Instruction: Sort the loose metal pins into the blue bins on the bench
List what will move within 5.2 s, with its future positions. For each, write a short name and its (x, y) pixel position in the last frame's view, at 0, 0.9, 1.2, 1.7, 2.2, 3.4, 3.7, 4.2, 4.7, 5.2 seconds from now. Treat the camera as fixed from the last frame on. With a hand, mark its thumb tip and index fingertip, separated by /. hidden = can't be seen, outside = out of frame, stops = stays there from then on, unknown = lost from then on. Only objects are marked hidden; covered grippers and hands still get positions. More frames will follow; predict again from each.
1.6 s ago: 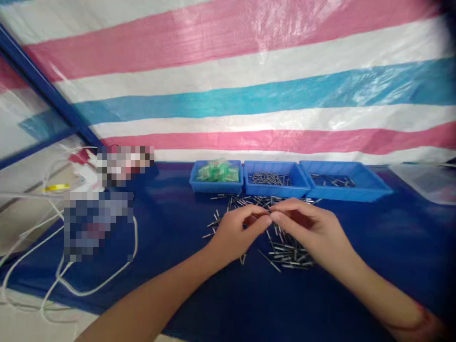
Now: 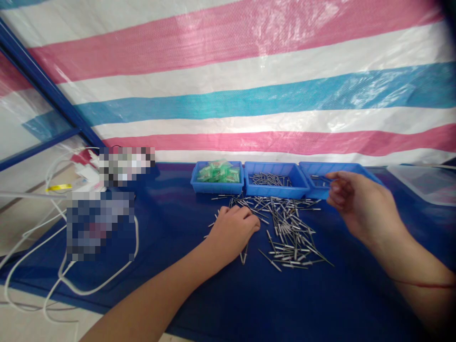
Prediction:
slim metal pin: hidden (264, 215) (268, 213) (273, 213) (264, 211) hidden hidden hidden hidden hidden
left hand: (259, 228)/(256, 230) (263, 216)/(261, 220) (268, 213)/(264, 213) (274, 219)/(273, 220) (269, 216)/(264, 214) (248, 223)/(243, 220) (249, 218)/(245, 218) (267, 216)/(265, 209) (274, 225)/(271, 224) (270, 216)/(264, 214)
right hand: (335, 174)/(329, 178) (267, 220)/(262, 215) (270, 217)/(267, 219) (277, 213)/(275, 212) (276, 216)/(270, 216) (300, 189)/(293, 195) (280, 205)/(276, 215) (273, 214)/(270, 217) (273, 218)/(270, 217) (268, 222)/(264, 223)

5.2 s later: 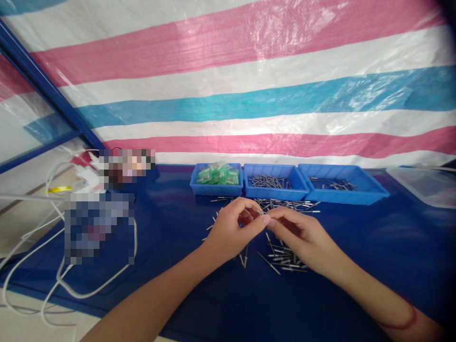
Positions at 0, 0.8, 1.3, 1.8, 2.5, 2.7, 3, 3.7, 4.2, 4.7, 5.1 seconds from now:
slim metal pin: hidden hidden hidden (254, 216) (264, 218) (266, 218) (265, 213) hidden hidden hidden hidden
left hand: (268, 219)/(262, 216) (250, 224)/(247, 225) (244, 220)/(241, 219) (251, 215)/(249, 218) (265, 216)/(265, 214) (266, 216)/(268, 216) (263, 212)/(265, 211) (259, 227)/(255, 218) (248, 224)/(251, 222) (251, 220)/(254, 218) (254, 215)/(261, 213)
right hand: (267, 225)/(262, 226) (329, 179)/(320, 182) (291, 194)/(285, 203) (264, 230)/(256, 229) (262, 225)/(258, 225) (262, 226)/(259, 227) (270, 220)/(270, 219) (358, 179)/(362, 178) (331, 182)/(332, 176) (303, 194)/(301, 191) (287, 207)/(283, 204)

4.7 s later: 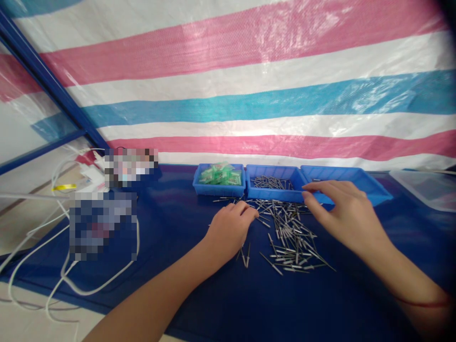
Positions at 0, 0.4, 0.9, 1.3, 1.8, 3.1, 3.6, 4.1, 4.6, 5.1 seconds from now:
slim metal pin: hidden (261, 212) (266, 211) (268, 215) (272, 215) (305, 190) hidden hidden hidden hidden
left hand: (254, 220)/(257, 218) (258, 215)/(264, 213) (263, 216)/(265, 212) (271, 219)/(264, 217) (272, 216)/(268, 213) (266, 229)/(262, 215) (251, 225)/(246, 222) (248, 218)/(248, 220) (266, 215)/(263, 214) (274, 223)/(274, 220)
right hand: (307, 195)/(304, 192) (290, 207)/(286, 204) (281, 218)/(275, 216) (272, 226)/(266, 221) (272, 220)/(270, 220) (319, 192)/(316, 190) (346, 182)/(345, 180) (284, 210)/(281, 207) (274, 215)/(270, 218) (278, 217)/(277, 215)

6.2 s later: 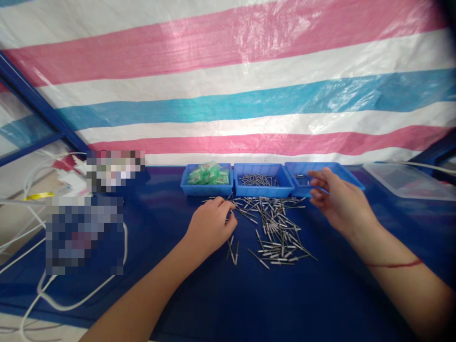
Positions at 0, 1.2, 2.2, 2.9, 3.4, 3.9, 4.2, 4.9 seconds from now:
slim metal pin: hidden (252, 215) (270, 188) hidden hidden hidden hidden hidden
slim metal pin: hidden hidden hidden hidden hidden (248, 219) (252, 212) (253, 209)
left hand: (232, 214)/(235, 210) (251, 218)/(253, 216) (251, 220)/(246, 208) (237, 223)/(236, 223) (240, 224)/(240, 224) (246, 223)/(249, 222) (250, 214)/(248, 204) (249, 212)/(250, 209)
right hand: (320, 170)/(311, 175) (256, 214)/(252, 216) (276, 193)/(271, 198) (290, 185)/(285, 188) (260, 209)/(258, 216) (253, 222)/(247, 226) (253, 218)/(248, 221) (257, 215)/(256, 214)

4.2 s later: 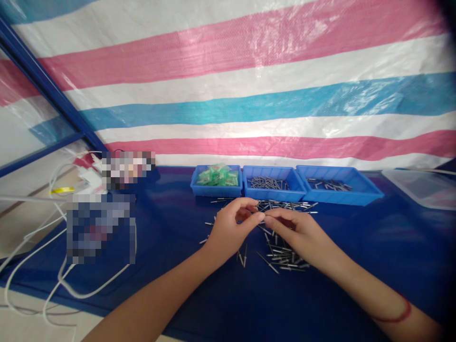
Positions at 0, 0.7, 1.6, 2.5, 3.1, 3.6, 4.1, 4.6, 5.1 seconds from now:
slim metal pin: hidden hidden hidden (260, 218) (265, 216) (261, 215) (319, 173) hidden hidden
left hand: (262, 216)/(259, 206) (260, 213)/(261, 210) (247, 224)/(245, 221) (260, 221)/(260, 224) (266, 222)/(266, 221) (267, 221)/(261, 217) (255, 231)/(245, 221) (239, 232)/(241, 229) (257, 220)/(259, 220)
right hand: (265, 220)/(258, 223) (269, 217)/(267, 215) (325, 182)/(325, 176) (264, 221)/(260, 219) (267, 219)/(266, 220) (272, 219)/(267, 221) (315, 183)/(309, 185) (314, 184)/(303, 185) (266, 217)/(263, 216)

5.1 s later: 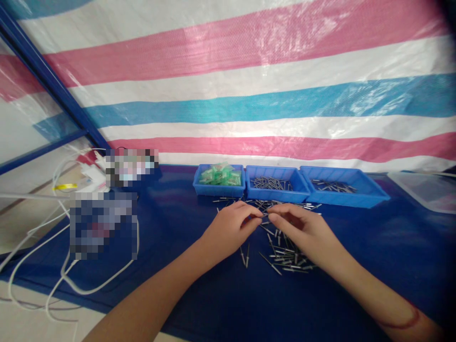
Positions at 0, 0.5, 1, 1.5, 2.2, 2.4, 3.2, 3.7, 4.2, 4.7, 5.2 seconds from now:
slim metal pin: hidden hidden hidden hidden (264, 216) (269, 212) (262, 214) (339, 177) hidden hidden hidden
left hand: (261, 220)/(263, 220) (271, 226)/(271, 228) (271, 222)/(262, 211) (250, 230)/(247, 226) (262, 212)/(264, 209) (263, 217)/(267, 206) (269, 219)/(265, 216) (256, 235)/(244, 222) (246, 236)/(243, 234) (256, 218)/(253, 221) (270, 215)/(267, 215)
right hand: (271, 217)/(268, 216) (271, 222)/(266, 222) (273, 216)/(269, 221) (341, 180)/(332, 180) (266, 223)/(262, 227) (275, 213)/(272, 214) (271, 221)/(267, 222) (332, 180)/(328, 182) (304, 192)/(297, 196) (272, 215)/(269, 217) (271, 222)/(268, 225)

